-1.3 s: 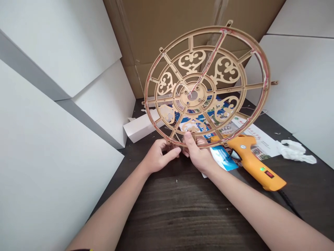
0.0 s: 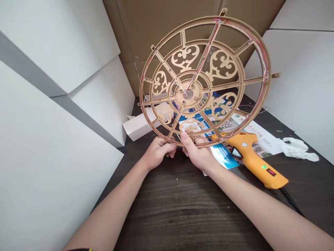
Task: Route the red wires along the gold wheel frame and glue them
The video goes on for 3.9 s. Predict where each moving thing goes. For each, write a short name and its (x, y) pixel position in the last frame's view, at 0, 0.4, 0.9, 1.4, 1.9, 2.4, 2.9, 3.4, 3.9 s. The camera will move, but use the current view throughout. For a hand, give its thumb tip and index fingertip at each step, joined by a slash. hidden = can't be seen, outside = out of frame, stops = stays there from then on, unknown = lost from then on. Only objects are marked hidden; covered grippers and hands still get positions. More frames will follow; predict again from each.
gold wheel frame with red wires: (190, 93) (188, 93) (188, 94) (190, 94) (193, 97) (193, 98) (193, 97) (179, 99) (176, 104)
left hand: (178, 145)/(174, 154) (175, 145)/(170, 155) (175, 145)/(171, 155) (177, 145)/(174, 155) (176, 145)/(174, 155) (175, 145)/(174, 156) (178, 145)/(176, 154) (178, 142)/(179, 158) (179, 142)/(180, 159)
right hand: (180, 133)/(187, 154) (179, 134)/(188, 154) (179, 134)/(187, 156) (179, 135)/(184, 156) (177, 137)/(176, 158) (177, 138)/(175, 157) (177, 137)/(176, 155) (178, 141)/(177, 159) (177, 138)/(177, 158)

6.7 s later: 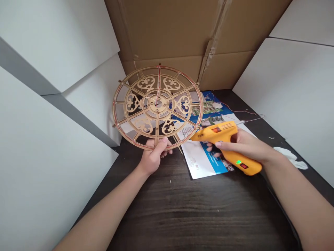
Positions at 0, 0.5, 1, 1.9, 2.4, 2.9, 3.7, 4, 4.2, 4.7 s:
gold wheel frame with red wires: (158, 104) (161, 103) (159, 102) (165, 106) (164, 108) (163, 107) (168, 109) (170, 109) (171, 109) (167, 107)
orange hot glue gun: (228, 142) (255, 127) (234, 135) (223, 144) (233, 142) (224, 151) (234, 157) (232, 157) (230, 156) (232, 157)
left hand: (169, 136)/(172, 151) (168, 139)/(173, 154) (169, 140)/(174, 155) (171, 139)/(175, 154) (171, 139)/(175, 154) (172, 138)/(175, 153) (175, 140)/(177, 156) (174, 141)/(177, 157) (176, 142)/(178, 158) (177, 144)/(183, 151)
right hand: (216, 143)/(211, 139) (249, 116)/(236, 112) (226, 121)/(217, 123) (209, 133)/(206, 139) (215, 127)/(211, 135) (213, 138)/(207, 131) (220, 140)/(210, 135) (218, 143)/(212, 142) (215, 142)/(215, 149) (218, 143)/(219, 151)

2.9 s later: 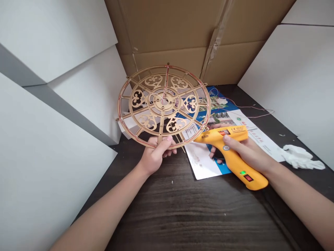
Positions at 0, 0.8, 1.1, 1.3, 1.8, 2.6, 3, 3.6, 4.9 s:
gold wheel frame with red wires: (164, 102) (169, 104) (171, 104) (172, 104) (168, 102) (181, 110) (182, 107) (177, 108) (176, 109)
orange hot glue gun: (231, 150) (242, 157) (240, 156) (238, 155) (240, 157) (238, 157) (238, 157) (244, 156) (243, 157)
left hand: (173, 136)/(176, 152) (177, 138)/(180, 156) (176, 139)/(179, 157) (178, 140)/(180, 158) (180, 142)/(186, 150) (186, 152)/(193, 157) (186, 151)/(189, 160) (185, 148)/(195, 152) (185, 149)/(189, 156)
right hand: (220, 136)/(211, 129) (227, 139)/(214, 133) (224, 142)/(217, 141) (221, 141)/(220, 148) (224, 142)/(225, 150) (222, 142)/(223, 151) (222, 143)/(222, 152) (225, 140)/(226, 145) (225, 147)/(227, 149)

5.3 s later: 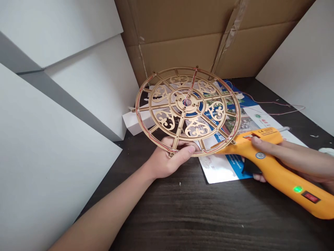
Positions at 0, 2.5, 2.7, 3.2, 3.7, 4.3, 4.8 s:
orange hot glue gun: (264, 160) (273, 162) (277, 165) (282, 169) (277, 167) (270, 163) (271, 164)
right hand: (243, 141)/(244, 152) (246, 150)/(261, 175) (249, 160)/(256, 179) (267, 190)/(262, 185) (259, 182)/(260, 188) (252, 175)/(254, 183) (246, 171)/(253, 185)

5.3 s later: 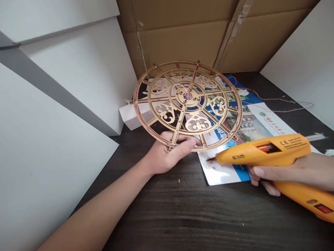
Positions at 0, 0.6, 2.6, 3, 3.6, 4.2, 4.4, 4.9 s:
orange hot glue gun: (276, 162) (279, 163) (295, 159) (285, 160) (284, 162) stops
left hand: (197, 143)/(206, 147) (197, 143)/(208, 145) (194, 138)/(201, 141) (193, 138)/(201, 141) (194, 139)/(202, 143) (194, 140)/(200, 144) stops
right hand: (252, 173)/(268, 190) (254, 175)/(260, 185) (291, 168)/(267, 177) (271, 169)/(266, 183) (264, 172)/(271, 189) (264, 177)/(270, 191) (264, 176)/(271, 191) (265, 180)/(277, 195)

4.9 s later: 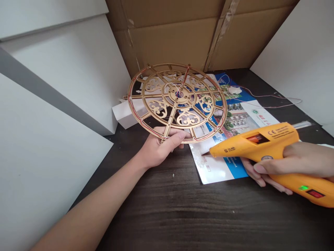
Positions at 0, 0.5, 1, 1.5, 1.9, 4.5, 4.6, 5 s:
orange hot glue gun: (269, 153) (270, 153) (269, 152) (263, 149) (262, 151) (270, 160) stops
right hand: (251, 168)/(263, 182) (254, 172)/(258, 183) (248, 165)/(253, 179) (244, 156)/(244, 174) (243, 161)/(243, 175) (249, 174)/(255, 186) (249, 174)/(253, 185) (246, 175)/(254, 189)

